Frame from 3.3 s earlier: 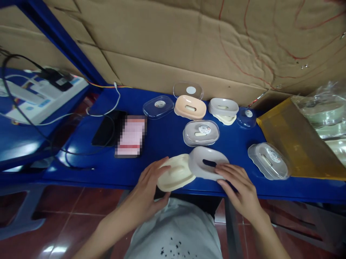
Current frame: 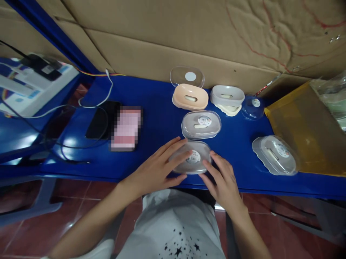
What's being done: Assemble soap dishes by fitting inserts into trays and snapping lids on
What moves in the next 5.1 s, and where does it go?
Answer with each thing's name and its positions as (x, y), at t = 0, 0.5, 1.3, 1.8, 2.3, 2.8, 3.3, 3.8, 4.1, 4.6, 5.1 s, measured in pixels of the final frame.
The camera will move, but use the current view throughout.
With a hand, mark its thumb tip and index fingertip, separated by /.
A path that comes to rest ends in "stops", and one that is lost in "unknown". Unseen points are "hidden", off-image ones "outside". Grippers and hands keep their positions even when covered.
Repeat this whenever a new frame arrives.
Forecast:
gray slotted insert: (191, 158) (191, 158) (237, 155) (245, 148) stops
clear lid with sticker: (191, 156) (191, 157) (239, 152) (247, 146) stops
peach slotted insert: (190, 97) (190, 97) (191, 98) (167, 113) (170, 146) (173, 146) (174, 146) (174, 147) (176, 151) (184, 132) (181, 131)
cream oval tray: hidden hidden hidden (190, 99) (190, 99) (180, 112) (180, 114) (178, 116) (179, 125) (183, 135) (181, 137)
clear lid with sticker: (187, 78) (187, 78) (187, 78) (187, 78) (187, 78) (187, 78) (182, 82) (183, 94) stops
gray slotted insert: (201, 125) (201, 125) (201, 125) (202, 128) (223, 114) stops
clear lid with sticker: (202, 123) (202, 123) (202, 123) (203, 125) (224, 112) stops
left hand: (185, 174)/(194, 153) (185, 173)/(195, 153) (181, 109)/(189, 93) (157, 130)/(157, 117) (158, 163)/(163, 153) (163, 161)/(166, 151) (164, 162)/(166, 151) (164, 162)/(166, 152) (163, 167)/(164, 158) (170, 145)/(174, 137) (168, 143)/(171, 138)
right hand: (203, 174)/(203, 159) (204, 174)/(202, 161) (237, 169)/(252, 162) (203, 155)/(195, 140) (201, 124)/(201, 108) (194, 116)/(181, 107) (188, 93)/(185, 79) (178, 121)/(176, 110) (189, 133)/(181, 123) (193, 147)/(187, 127) (191, 146)/(185, 138)

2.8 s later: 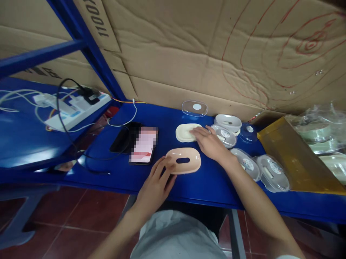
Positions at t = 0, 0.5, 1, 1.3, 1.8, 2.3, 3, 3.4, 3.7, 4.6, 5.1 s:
peach slotted insert: (183, 160) (182, 161) (182, 162) (184, 165) (193, 149) (190, 148) (182, 160) (183, 161) (184, 161) (185, 164) (188, 131)
cream oval tray: (189, 132) (188, 134) (186, 136) (188, 143) (193, 152) (189, 153) (184, 162) (186, 164) hidden hidden hidden
clear lid with sticker: (195, 109) (191, 110) (191, 118) (191, 118) (191, 118) (191, 118) (187, 132) (192, 136) (186, 160) (187, 162) (188, 129)
left hand: (174, 174)/(178, 165) (175, 174)/(178, 165) (175, 175)/(178, 166) (175, 179)/(177, 171) (182, 159)/(186, 153) (179, 158)/(182, 154) (177, 173)/(179, 161) (178, 175)/(173, 150) (179, 176)/(174, 148) (181, 176)/(177, 153) (184, 143)/(181, 124)
right hand: (201, 136)/(190, 129) (195, 118)/(193, 108) (187, 140)/(185, 131) (198, 150)/(190, 142) (201, 162)/(196, 144) (198, 162)/(192, 154) (188, 142)/(187, 127) (194, 149)/(193, 133) (195, 178)/(188, 156) (192, 178)/(184, 161) (236, 173)/(243, 156)

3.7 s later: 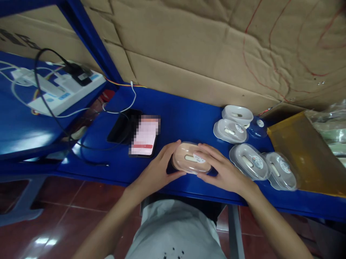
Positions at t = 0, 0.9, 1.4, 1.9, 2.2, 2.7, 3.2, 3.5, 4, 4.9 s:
gray slotted insert: (249, 163) (249, 163) (250, 162) (245, 164) (245, 164) (245, 164) (245, 164) (245, 164) (239, 166) (195, 122)
clear lid with sticker: (250, 160) (250, 160) (251, 160) (247, 162) (247, 162) (247, 162) (247, 162) (247, 162) (240, 164) (195, 120)
peach slotted insert: (192, 159) (191, 159) (190, 122) (172, 104) stops
clear lid with sticker: (193, 157) (192, 156) (190, 120) (172, 101) stops
gray slotted insert: (230, 132) (230, 132) (230, 132) (231, 132) (228, 131) (226, 133) (224, 133) (224, 133) (215, 124) (204, 107)
clear lid with sticker: (231, 129) (231, 129) (231, 129) (233, 130) (230, 129) (228, 131) (226, 131) (226, 131) (216, 121) (204, 104)
gray slotted insert: (238, 114) (238, 114) (238, 114) (238, 114) (238, 114) (238, 114) (238, 114) (238, 114) (238, 114) (234, 128)
cream oval tray: hidden hidden hidden (251, 128) (251, 128) (251, 128) (251, 128) (251, 128) (251, 128) (231, 134)
left hand: (183, 171)/(179, 142) (185, 171)/(183, 147) (189, 136)/(187, 115) (226, 138)/(236, 125) (224, 139)/(228, 125) (221, 142)/(225, 127) (218, 143)/(226, 129) (219, 143)/(225, 130) (213, 131)/(217, 121) (199, 133)/(209, 126)
right hand: (201, 174)/(195, 152) (197, 174)/(190, 157) (243, 171)/(254, 155) (243, 173)/(254, 159) (243, 174)/(255, 160) (240, 176)/(252, 162) (240, 176)/(252, 162) (240, 176)/(252, 163) (236, 178)/(244, 163) (232, 138)/(230, 132)

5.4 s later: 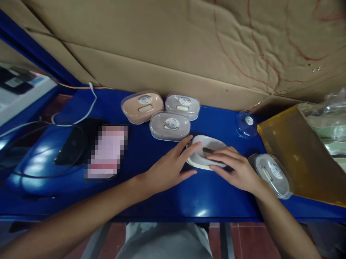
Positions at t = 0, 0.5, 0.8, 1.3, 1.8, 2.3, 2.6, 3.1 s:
gray slotted insert: (207, 150) (204, 155) (199, 153) (193, 159) (186, 156) (187, 161) (186, 160) (190, 154)
cream oval tray: (202, 163) (204, 160) (199, 156) (193, 161) (189, 158) hidden hidden hidden
clear lid with sticker: (247, 124) (247, 124) (247, 124) (243, 126) (223, 142) (198, 159) (198, 159) (202, 153)
left hand: (193, 170)/(201, 143) (191, 167)/(197, 152) (187, 166)/(191, 156) (181, 175)/(183, 166) (175, 167)/(185, 154) (180, 173)/(185, 142) (179, 173)/(189, 144) (179, 169)/(188, 147)
right hand: (211, 165)/(206, 157) (207, 175)/(201, 163) (211, 170)/(205, 167) (223, 135)/(235, 125) (223, 156)/(224, 140) (204, 178)/(196, 158) (201, 178)/(190, 163) (204, 170)/(198, 155)

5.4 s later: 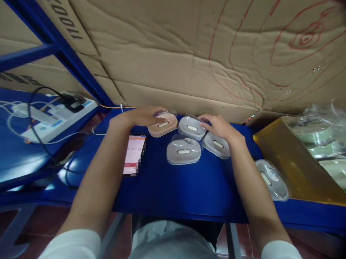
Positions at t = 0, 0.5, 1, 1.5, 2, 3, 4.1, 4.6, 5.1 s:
cream oval tray: hidden hidden hidden hidden hidden hidden (185, 180) (181, 179) (178, 174)
gray slotted insert: (184, 152) (184, 152) (184, 152) (184, 152) (184, 152) (181, 156) (186, 145) stops
gray slotted insert: (271, 181) (271, 181) (271, 181) (271, 181) (271, 181) (271, 181) (255, 180) (223, 202) (225, 190)
clear lid with sticker: (273, 178) (273, 178) (273, 178) (273, 178) (273, 178) hidden (257, 176) (249, 166) (250, 168)
peach slotted insert: (162, 124) (165, 126) (163, 122) (169, 118) (165, 124) stops
clear lid with sticker: hidden (157, 111) (148, 117) stops
clear lid with sticker: (194, 123) (204, 122) stops
gray slotted insert: (217, 145) (217, 145) (217, 145) (217, 145) (219, 147) (224, 141) (227, 142) stops
right hand: (201, 124)/(197, 118) (188, 132)/(189, 131) (190, 131)/(191, 130) (202, 123)/(200, 120) (220, 154)/(221, 149) (220, 137)/(221, 140) (252, 184)/(253, 168) (247, 182)/(240, 173) (226, 206)/(217, 190)

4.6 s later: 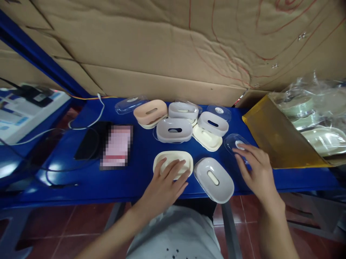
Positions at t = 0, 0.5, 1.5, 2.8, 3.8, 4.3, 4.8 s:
gray slotted insert: (175, 130) (175, 130) (187, 121) (185, 129) (200, 128) (198, 129) (200, 124)
gray slotted insert: (214, 180) (215, 168) (246, 139) stops
left hand: (185, 181)/(190, 172) (176, 175)/(181, 167) (183, 128)/(184, 120) (170, 143)/(176, 131) (157, 119)/(164, 119) (161, 123)/(162, 118) (171, 173)/(175, 159)
right hand: (236, 159)/(229, 152) (217, 183)/(208, 170) (205, 147)/(196, 139) (178, 148)/(158, 145) (200, 139)/(202, 137) (201, 141)/(195, 136) (208, 136)/(199, 137)

